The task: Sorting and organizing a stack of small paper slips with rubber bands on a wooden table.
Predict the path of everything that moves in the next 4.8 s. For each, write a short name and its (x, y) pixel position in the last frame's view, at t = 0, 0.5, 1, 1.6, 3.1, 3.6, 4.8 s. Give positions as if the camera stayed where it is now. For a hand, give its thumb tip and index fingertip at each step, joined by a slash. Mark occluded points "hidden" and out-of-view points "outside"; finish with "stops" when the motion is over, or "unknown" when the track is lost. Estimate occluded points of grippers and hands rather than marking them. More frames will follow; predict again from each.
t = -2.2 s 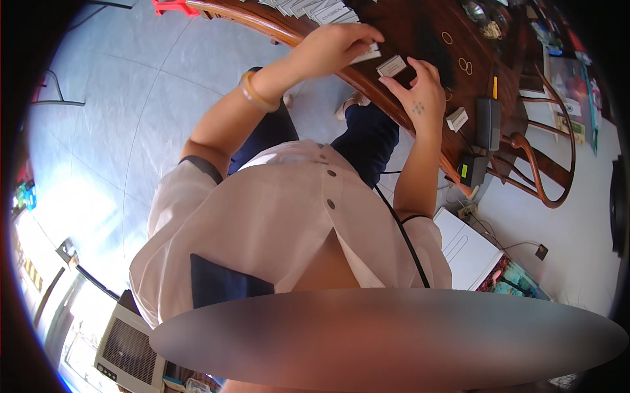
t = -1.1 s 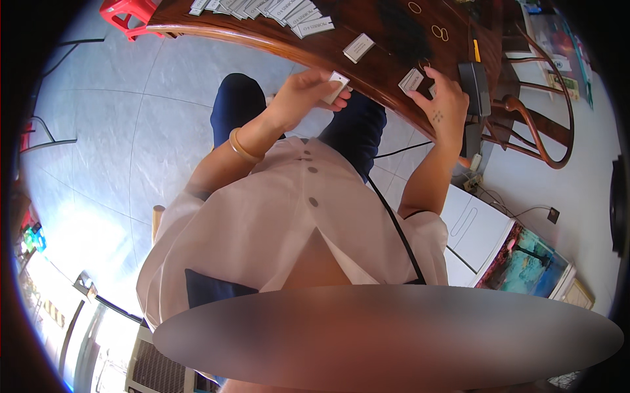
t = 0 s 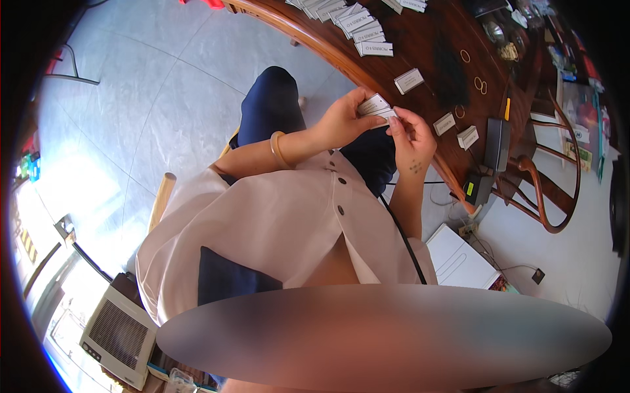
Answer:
white printed paper tag set: (373, 106) (369, 96) (366, 92) (374, 103) (377, 109) (380, 105) (377, 93)
narrow printed paper tag: (385, 116) (391, 116) (417, 109) (423, 106) stops
left hand: (382, 121)/(381, 105) (369, 99)/(374, 92) (365, 93)/(368, 84) (374, 105)/(379, 107) (368, 112)/(373, 107) (362, 114)/(379, 116) (373, 106)/(375, 102)
right hand: (389, 121)/(396, 110) (402, 115)/(406, 111) (412, 102)/(420, 100) (382, 109)/(392, 100) (389, 111)/(391, 107) (437, 102)/(438, 99) (420, 112)/(421, 106)

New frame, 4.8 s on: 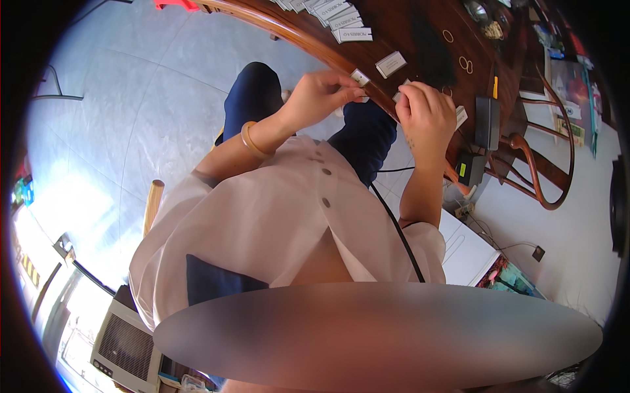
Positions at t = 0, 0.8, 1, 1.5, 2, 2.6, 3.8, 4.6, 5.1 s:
white printed paper tag set: (359, 79) (359, 77) (360, 82) (358, 78) (353, 85) (356, 84) (350, 91) (341, 104) (337, 108)
left hand: (356, 93)/(358, 88) (354, 91)/(357, 90) (353, 90)/(357, 92) (352, 95)/(357, 84) (351, 92)/(352, 74) (340, 82)/(352, 79) (355, 94)/(357, 84) (352, 91)/(354, 90) (348, 94)/(353, 92)
right hand: (405, 95)/(406, 89) (364, 98)/(368, 85) (364, 98)/(367, 89) (370, 89)/(375, 88) (368, 88)/(373, 89) (358, 91)/(361, 91) (363, 95)/(359, 84) (370, 96)/(378, 83) (364, 97)/(370, 83)

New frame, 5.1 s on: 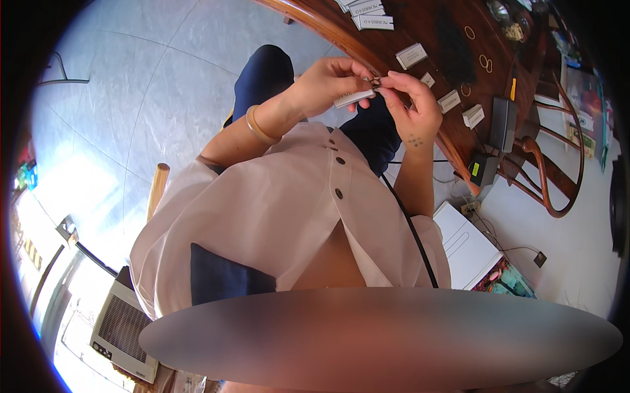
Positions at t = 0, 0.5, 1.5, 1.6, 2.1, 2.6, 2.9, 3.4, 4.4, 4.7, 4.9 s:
white printed paper tag set: (354, 97) (354, 104) (368, 93) (369, 92) (372, 89) (368, 93) (370, 90) hidden hidden hidden hidden
thin black tag string: (377, 84) (373, 92) (396, 88) (391, 88) (402, 84) (402, 92) (413, 95) (396, 109) (379, 101) (378, 92) (377, 90)
left hand: (366, 84)/(371, 83) (370, 94)/(372, 94) (370, 89)/(374, 86) (370, 92)/(375, 84) (370, 93)/(376, 79) (365, 94)/(371, 87) (368, 92)/(376, 83) (370, 106)/(382, 91) (371, 105)/(377, 106) (368, 90)/(375, 93) (368, 86)/(375, 89)
right hand: (383, 89)/(391, 74) (379, 94)/(383, 87) (384, 86)/(380, 80) (384, 86)/(383, 79) (398, 85)/(392, 82) (398, 90)/(392, 90) (397, 93)/(397, 90) (381, 100)/(382, 96) (378, 111)/(391, 98) (375, 98)/(385, 92) (380, 92)/(385, 89)

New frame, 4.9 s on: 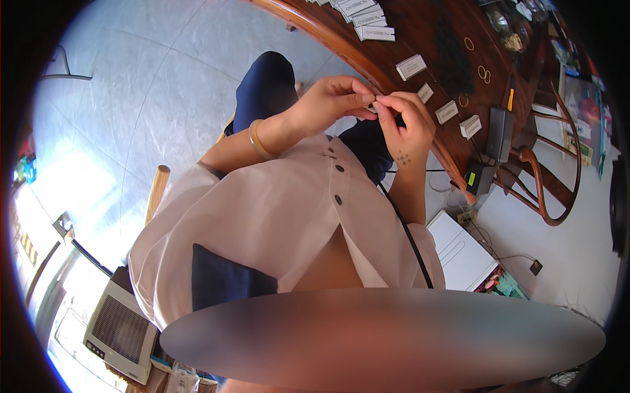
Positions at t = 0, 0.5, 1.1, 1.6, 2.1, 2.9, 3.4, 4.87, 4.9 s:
white printed paper tag set: hidden hidden hidden hidden (365, 118) (353, 123) (383, 33) (370, 32) (370, 32)
narrow printed paper tag: (424, 93) (424, 93) (424, 93) (424, 93) (424, 93) (424, 93) (425, 97) (386, 85) (381, 91)
thin black tag string: (376, 100) (391, 102) (392, 103) (390, 104) (389, 97) (384, 109) hidden (389, 35) (389, 35)
left hand: (367, 96)/(374, 99) (372, 104)/(382, 105) (376, 108)/(385, 105) (375, 107)/(381, 110) (372, 104)/(381, 109) (366, 119)/(365, 121) (397, 34)/(399, 15) (375, 82)/(384, 89) (377, 82)/(386, 91)
right hand: (379, 102)/(384, 99) (403, 99)/(406, 95) (404, 101)/(409, 96) (408, 101)/(409, 96) (408, 98)/(403, 85) (389, 105)/(392, 106) (410, 111)/(434, 95) (378, 100)/(402, 68) (368, 109)/(390, 74)

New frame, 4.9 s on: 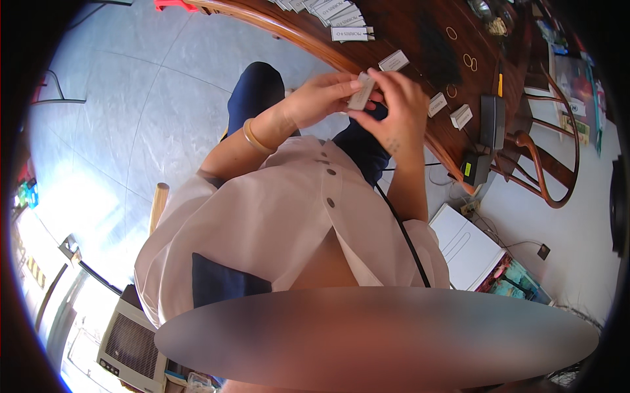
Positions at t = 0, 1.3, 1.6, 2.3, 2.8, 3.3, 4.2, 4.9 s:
narrow printed paper tag: (361, 92) (362, 100) (355, 106) (359, 102) (369, 106) (372, 99) (364, 80) (361, 81)
left hand: (362, 83)/(373, 91) (351, 79)/(370, 83) (357, 90)/(371, 94) (361, 101)/(371, 110) (360, 109)/(366, 104) (358, 112)/(371, 110) (358, 96)/(363, 91) (355, 96)/(357, 92)
right hand: (357, 110)/(374, 74) (366, 114)/(370, 106) (352, 120)/(364, 101) (358, 119)/(373, 91) (379, 107)/(382, 105) (433, 94)/(436, 92) (437, 96)/(440, 94) (397, 104)/(398, 103)

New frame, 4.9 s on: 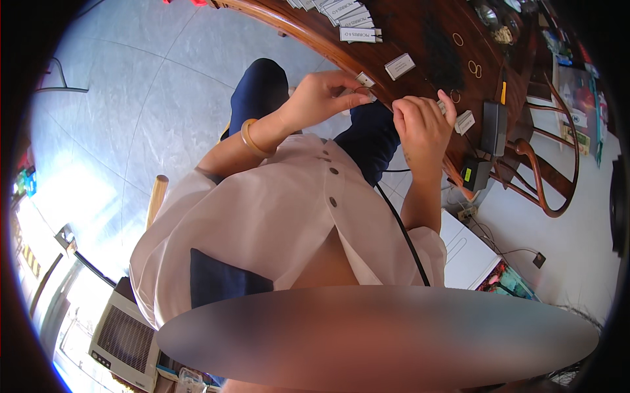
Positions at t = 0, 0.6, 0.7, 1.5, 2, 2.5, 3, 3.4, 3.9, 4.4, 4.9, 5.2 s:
narrow printed paper tag: (365, 82) (366, 85) (365, 85) (369, 83) (363, 89) (364, 87) (362, 94) (365, 96) (366, 99) (355, 112) (357, 117) (362, 115)
thin black tag string: (386, 105) (372, 98) (365, 95) (370, 96) (373, 88) (373, 88) (378, 97) (377, 95) (390, 90) (382, 96) (393, 107) (380, 97)
left hand: (359, 96)/(360, 93) (361, 97)/(364, 95) (359, 96)/(360, 95) (359, 99)/(367, 92) (359, 96)/(361, 77) (357, 90)/(359, 81) (357, 97)/(357, 86) (362, 103)/(363, 90) (366, 100)/(375, 93) (367, 99)/(371, 102) (369, 107)/(372, 110) (367, 108)/(371, 107)
right hand: (400, 106)/(401, 104) (370, 109)/(374, 95) (365, 106)/(371, 94) (378, 96)/(383, 97) (375, 93)/(380, 95) (367, 94)/(377, 92) (387, 93)/(390, 91) (382, 98)/(391, 90) (379, 94)/(391, 86) (382, 103)/(391, 87) (425, 108)/(443, 97) (385, 104)/(379, 98)

